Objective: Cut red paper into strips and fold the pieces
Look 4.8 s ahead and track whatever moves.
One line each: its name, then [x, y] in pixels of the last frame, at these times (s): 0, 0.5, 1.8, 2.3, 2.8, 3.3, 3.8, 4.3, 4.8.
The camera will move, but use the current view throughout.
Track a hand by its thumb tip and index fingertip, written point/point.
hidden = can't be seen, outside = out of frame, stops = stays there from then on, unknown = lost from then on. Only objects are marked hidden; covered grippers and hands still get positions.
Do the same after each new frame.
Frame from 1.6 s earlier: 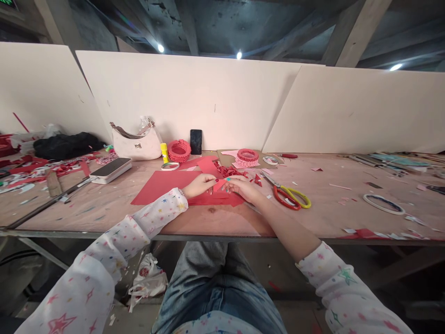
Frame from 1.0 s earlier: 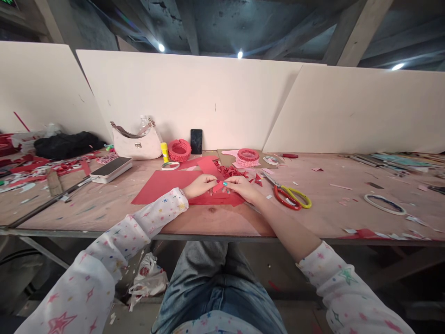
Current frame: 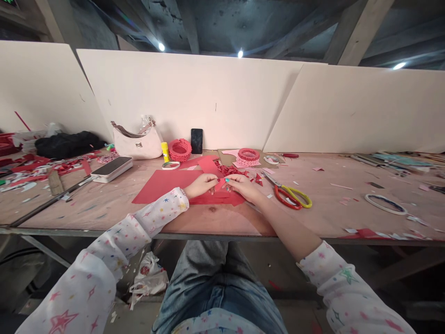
left hand: [220, 181]/[217, 188] [221, 181]/[218, 188] [220, 185]/[216, 190] [222, 190]/[220, 194] [224, 188]/[225, 192] [223, 187]/[224, 184] [223, 187]/[221, 185] [224, 184]/[220, 183] [222, 180]/[218, 179]

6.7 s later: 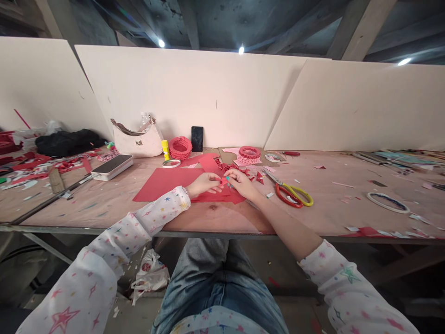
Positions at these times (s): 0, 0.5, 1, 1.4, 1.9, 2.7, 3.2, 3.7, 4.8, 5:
right hand: [228, 178]/[225, 177] [229, 179]/[225, 180] [229, 183]/[224, 181] [225, 181]/[225, 185] [224, 182]/[227, 190] [226, 186]/[224, 186] [226, 185]/[225, 186] [227, 185]/[226, 186] [225, 181]/[226, 180] [224, 182]/[223, 183]

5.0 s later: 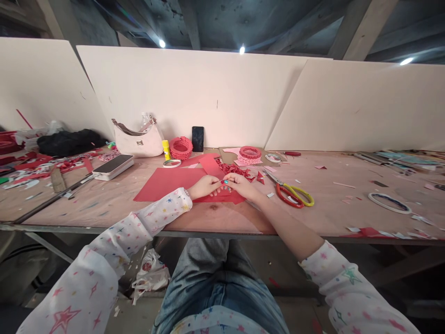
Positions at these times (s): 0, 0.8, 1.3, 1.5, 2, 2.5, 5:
wide red paper strip: [218, 196] [218, 196] [218, 196] [218, 196] [220, 191] [220, 185] [217, 193]
left hand: [222, 182]/[221, 190] [224, 182]/[218, 190] [223, 182]/[217, 190] [217, 178]/[214, 185] [217, 192]/[219, 181] [218, 190]/[219, 180] [224, 183]/[218, 188]
right hand: [224, 182]/[224, 183] [225, 183]/[221, 182] [225, 185]/[223, 184] [230, 182]/[227, 182] [232, 181]/[228, 171] [231, 184]/[224, 174] [226, 181]/[226, 180]

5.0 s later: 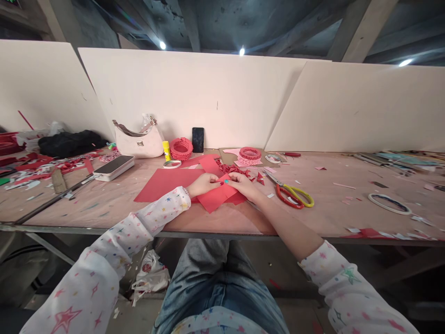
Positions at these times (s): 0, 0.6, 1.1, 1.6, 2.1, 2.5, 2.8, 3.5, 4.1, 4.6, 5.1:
wide red paper strip: [217, 194] [219, 195] [216, 192] [206, 188] [200, 190] [206, 193] [208, 194] stops
green utility knife: hidden hidden hidden hidden [237, 188] [241, 191] [242, 191] [237, 199] [231, 206] stops
left hand: [224, 184]/[219, 189] [227, 185]/[218, 189] [224, 182]/[213, 187] [212, 185]/[203, 186] [202, 179]/[212, 178] [214, 190]/[220, 184] [216, 189]/[221, 184] unknown
right hand: [226, 182]/[226, 181] [230, 176]/[229, 179] [230, 178]/[228, 181] [226, 186]/[221, 183] [242, 194]/[237, 181] [247, 195]/[237, 185] [247, 196]/[237, 186] [245, 204]/[232, 196] [240, 209]/[222, 202] stops

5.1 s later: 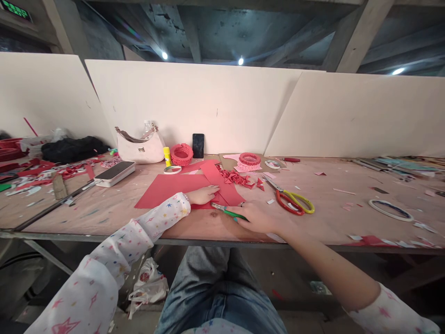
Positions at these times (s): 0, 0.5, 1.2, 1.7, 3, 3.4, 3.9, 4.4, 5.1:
green utility knife: [231, 212] [231, 211] [227, 212] [227, 212] [232, 209] [230, 207] [227, 204] [227, 202] [226, 199]
right hand: [240, 217]/[224, 208] [239, 216]/[228, 209] [237, 218]/[228, 209] [236, 218]/[227, 208] [241, 213]/[231, 207] [238, 211]/[228, 206] [236, 208]/[228, 204] [234, 205]/[229, 203] [234, 202]/[230, 200]

